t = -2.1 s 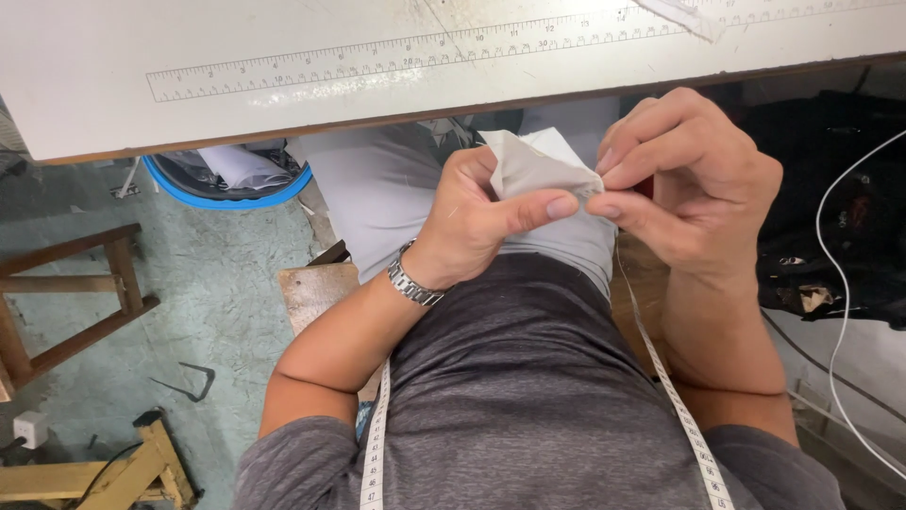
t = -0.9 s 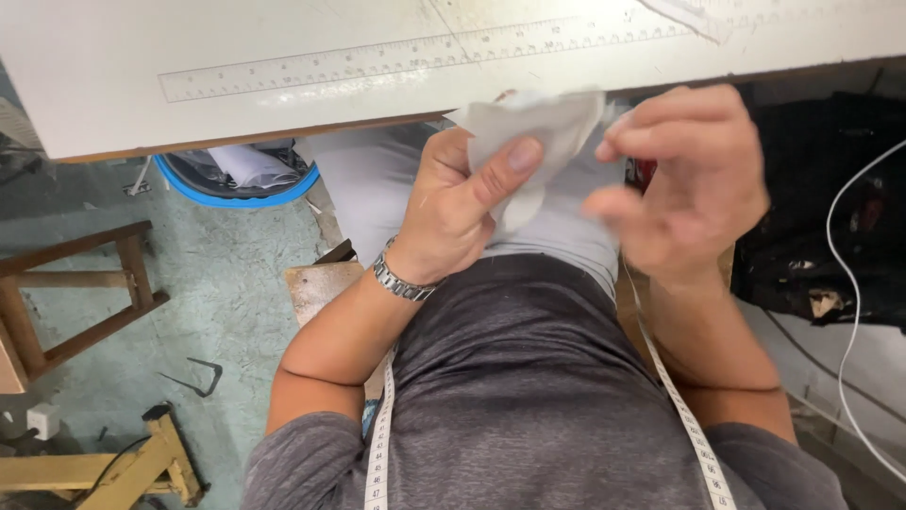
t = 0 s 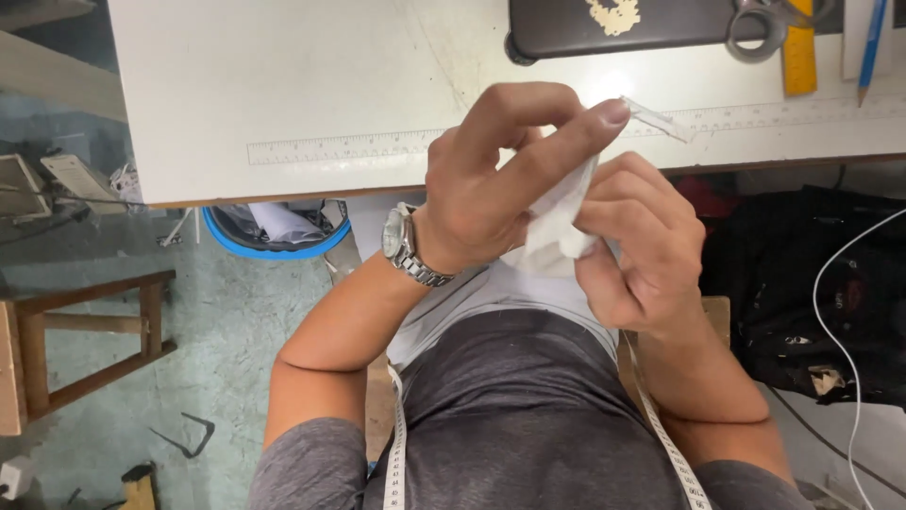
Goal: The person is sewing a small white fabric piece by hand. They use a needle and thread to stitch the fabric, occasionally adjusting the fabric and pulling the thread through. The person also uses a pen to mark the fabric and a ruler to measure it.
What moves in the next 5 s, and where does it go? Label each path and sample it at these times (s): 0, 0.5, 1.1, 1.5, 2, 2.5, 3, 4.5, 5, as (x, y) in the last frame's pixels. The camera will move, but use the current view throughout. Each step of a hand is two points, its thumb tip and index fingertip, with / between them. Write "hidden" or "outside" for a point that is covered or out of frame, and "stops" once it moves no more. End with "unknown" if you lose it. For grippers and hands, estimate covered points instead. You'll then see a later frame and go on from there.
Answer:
white fabric piece: (558, 215) (558, 187) (536, 176) (540, 183) (528, 186) (548, 188) (544, 220) (518, 222) (531, 232)
left hand: (566, 133)/(602, 106) (574, 129)/(580, 91) (558, 125)/(552, 114) (556, 150)/(555, 132) (549, 155)/(548, 144) (571, 165)/(570, 148) (577, 213)/(554, 184) (530, 187)/(515, 152) (552, 216)/(496, 124)
right hand: (582, 223)/(573, 225) (559, 229)/(581, 206) (535, 230)/(545, 210) (540, 230)/(557, 202) (522, 252)/(536, 227) (540, 242)/(557, 229) (572, 221)/(585, 214) (517, 253)/(525, 230) (562, 237)/(554, 210)

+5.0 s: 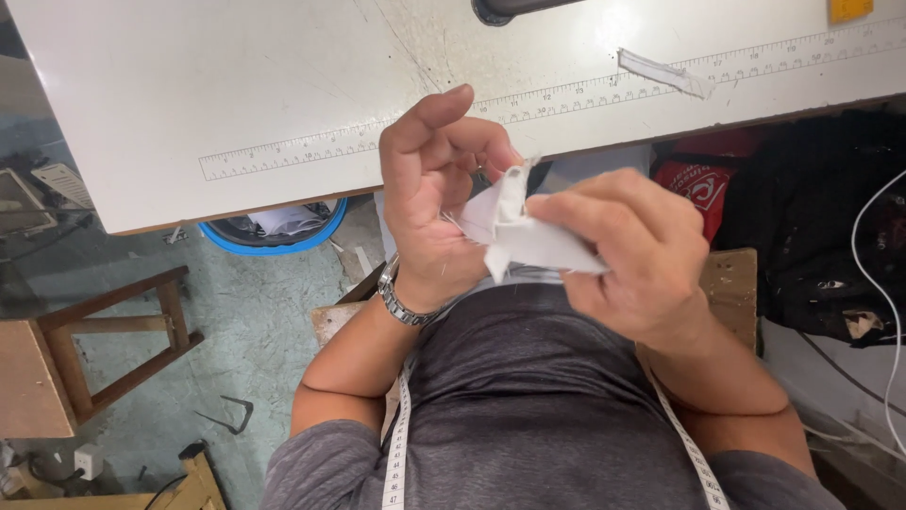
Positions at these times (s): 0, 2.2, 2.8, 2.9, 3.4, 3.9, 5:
white fabric piece: (517, 227) (570, 258) (569, 239) (570, 235) (584, 211) (595, 200) (593, 206)
left hand: (539, 208)/(462, 105) (589, 237)/(673, 160) (596, 213)/(672, 146) (595, 209)/(670, 140) (582, 174)/(630, 136) (590, 195)/(583, 167) (590, 200)/(590, 160)

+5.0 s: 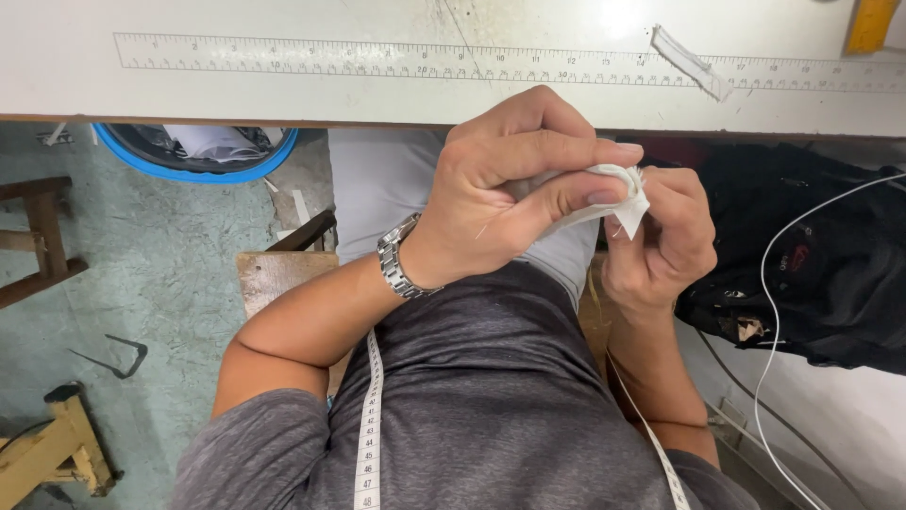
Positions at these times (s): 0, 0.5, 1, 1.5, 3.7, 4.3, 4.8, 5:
white fabric piece: (602, 198) (597, 191) (592, 181) (602, 179) (607, 170) (565, 220) (600, 184) (606, 229)
left hand: (615, 193)/(627, 150) (604, 182)/(615, 134) (602, 177)/(610, 130) (605, 174)/(616, 137) (590, 145)/(599, 135) (555, 203)/(548, 209) (591, 220)/(593, 178) (595, 238)/(611, 229)
right hand: (613, 199)/(629, 185) (602, 203)/(603, 187) stops

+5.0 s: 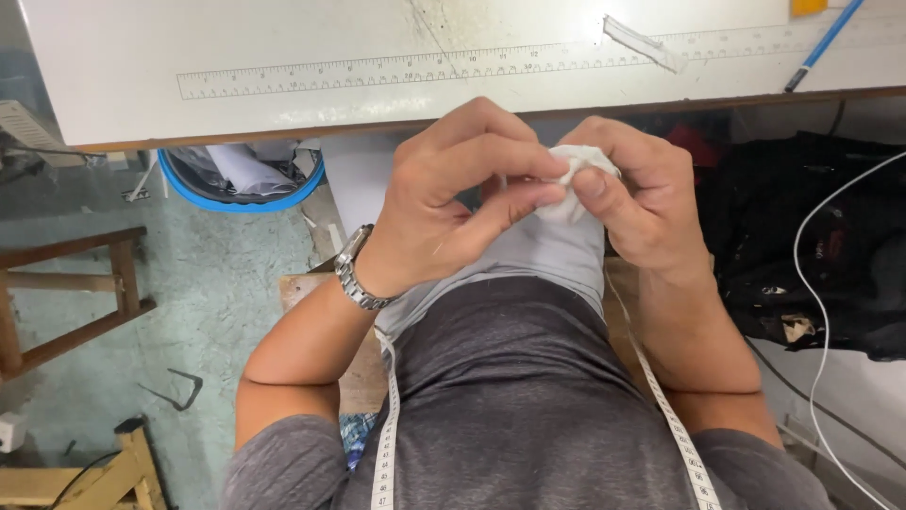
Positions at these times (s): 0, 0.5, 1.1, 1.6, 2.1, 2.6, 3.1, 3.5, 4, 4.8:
white fabric piece: (571, 181) (524, 242) (542, 246) (555, 138) (500, 149) (509, 171) (496, 77) (472, 98) (503, 156) (509, 188)
left hand: (556, 185)/(563, 171) (504, 239)/(517, 208) (525, 228)/(536, 225) (531, 157)/(525, 167) (473, 160)/(456, 66) (512, 149)/(496, 157) (486, 31)/(474, 30) (457, 2)/(451, 22) (469, 101)/(486, 83) (442, 71)/(447, 91)
right hand: (575, 172)/(561, 181) (560, 214)/(534, 215) (592, 205)/(555, 214) (644, 148)/(634, 149) (548, 139)/(553, 125) (550, 126)/(559, 105) (507, 54)/(505, 55) (469, 94)/(460, 103) (490, 150)/(470, 160) (480, 181)/(490, 194)

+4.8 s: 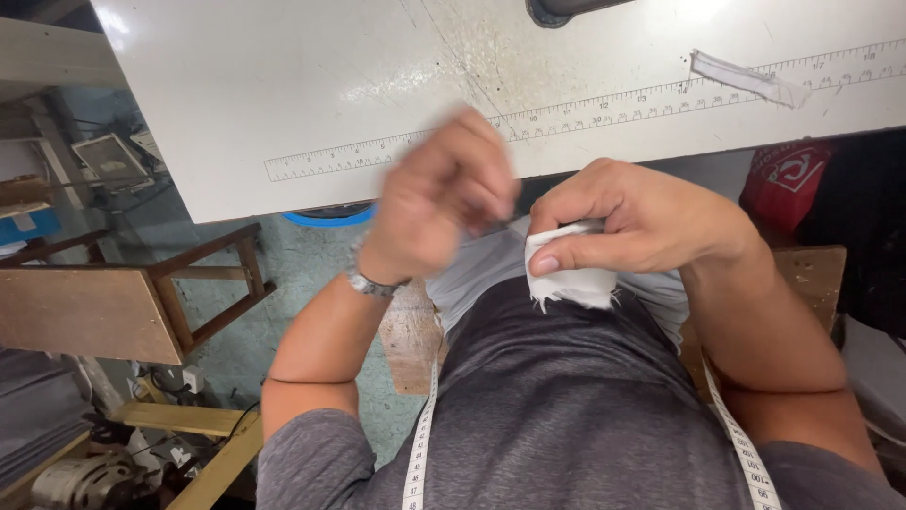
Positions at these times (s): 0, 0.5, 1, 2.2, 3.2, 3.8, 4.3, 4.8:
white fabric piece: (569, 269) (566, 273) (544, 252) (642, 206) (580, 206) (612, 189) (805, 178) (820, 226)
left hand: (488, 188)/(497, 195) (534, 241)/(538, 235) (522, 229)/(524, 187) (591, 251)/(595, 171) (593, 243)/(579, 217) (605, 207)/(575, 180) (750, 159)/(732, 194) (847, 289)/(865, 229)
right hand: (538, 267)/(550, 271) (537, 271)/(533, 271) (546, 240)/(546, 244) (616, 168)/(655, 156) (632, 172)/(644, 170) (618, 275)/(640, 207) (761, 258)/(798, 234) (876, 225)/(871, 222)

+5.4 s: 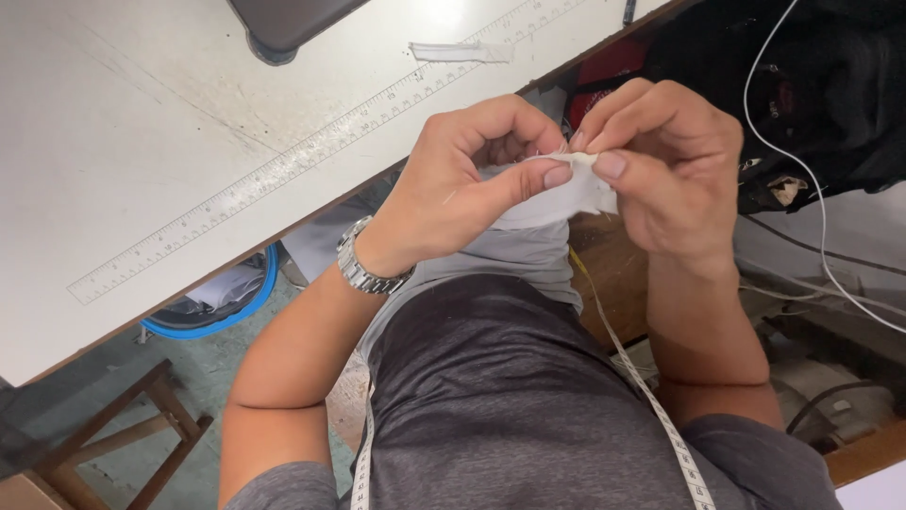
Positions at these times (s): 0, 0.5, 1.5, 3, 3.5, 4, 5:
white fabric piece: (559, 194) (547, 192) (474, 168) (135, 283) (163, 240) (187, 204) (465, 219)
left hand: (567, 167)/(557, 158) (547, 156)/(538, 160) (525, 229)/(454, 123) (21, 197)/(14, 190) unknown
right hand: (592, 154)/(601, 147) (598, 128)/(578, 129) (503, 138)/(488, 137) outside outside (281, 249)/(234, 197) (535, 145)/(543, 176)

